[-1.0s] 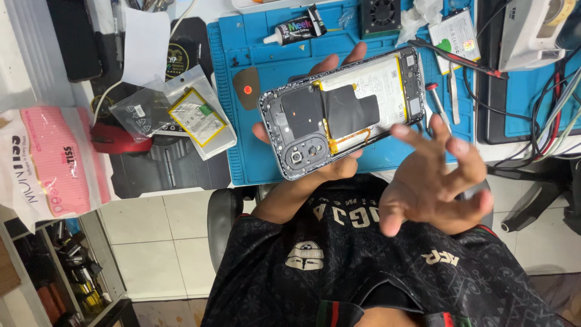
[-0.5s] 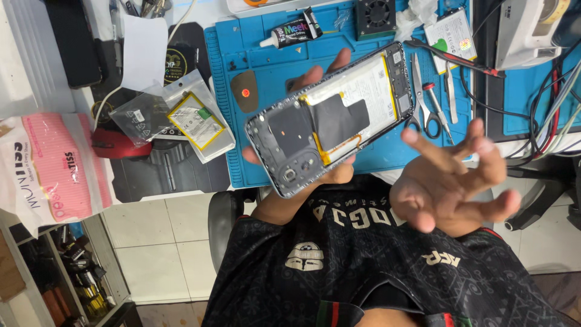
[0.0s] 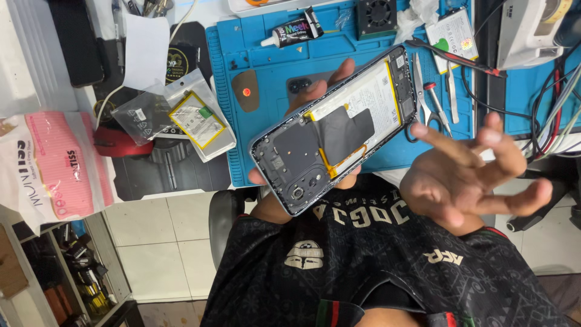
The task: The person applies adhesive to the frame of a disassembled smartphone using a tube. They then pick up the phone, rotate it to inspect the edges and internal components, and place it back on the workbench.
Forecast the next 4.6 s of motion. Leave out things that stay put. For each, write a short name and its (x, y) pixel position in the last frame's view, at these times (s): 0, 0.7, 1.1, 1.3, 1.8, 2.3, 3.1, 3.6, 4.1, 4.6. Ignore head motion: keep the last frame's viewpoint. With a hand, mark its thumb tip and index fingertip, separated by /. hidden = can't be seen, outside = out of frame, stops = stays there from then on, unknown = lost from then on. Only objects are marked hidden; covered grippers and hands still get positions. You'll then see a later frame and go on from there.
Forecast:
opened smartphone with exposed battery: (332, 128) (325, 128) (321, 103) (326, 96) (340, 88) (337, 92) (310, 79) (329, 120) (326, 147) (324, 145)
left hand: (246, 181)/(320, 92) (317, 176)/(300, 89) (318, 141)/(258, 77) (313, 138)/(268, 56) (309, 126)/(324, 39) (310, 129)/(325, 38) (301, 126)/(240, 52) (330, 149)/(275, 86) (322, 168)/(293, 113) (315, 166)/(288, 115)
right hand: (446, 201)/(556, 187) (443, 214)/(510, 186) (458, 219)/(536, 190) (437, 252)/(535, 232) (459, 218)/(563, 180) (456, 230)/(556, 193) (404, 263)/(445, 230) (354, 158)/(422, 58) (358, 157)/(380, 91) (358, 158)/(376, 93)

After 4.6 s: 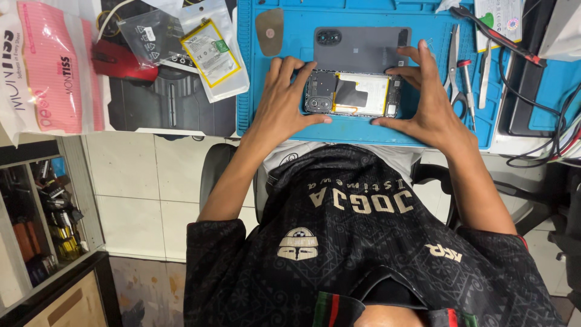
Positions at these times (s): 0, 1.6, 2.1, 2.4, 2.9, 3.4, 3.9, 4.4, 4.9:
small black square cooling fan: outside outside outside outside outside (370, 48) (382, 60) (380, 58) (379, 50)
right hand: (375, 126)/(422, 45) (430, 65)/(426, 66) (433, 54)/(442, 68) (482, 9)/(468, 24) outside (437, 12)/(453, 16) outside (434, 13)/(441, 7) (443, 16)/(442, 10)

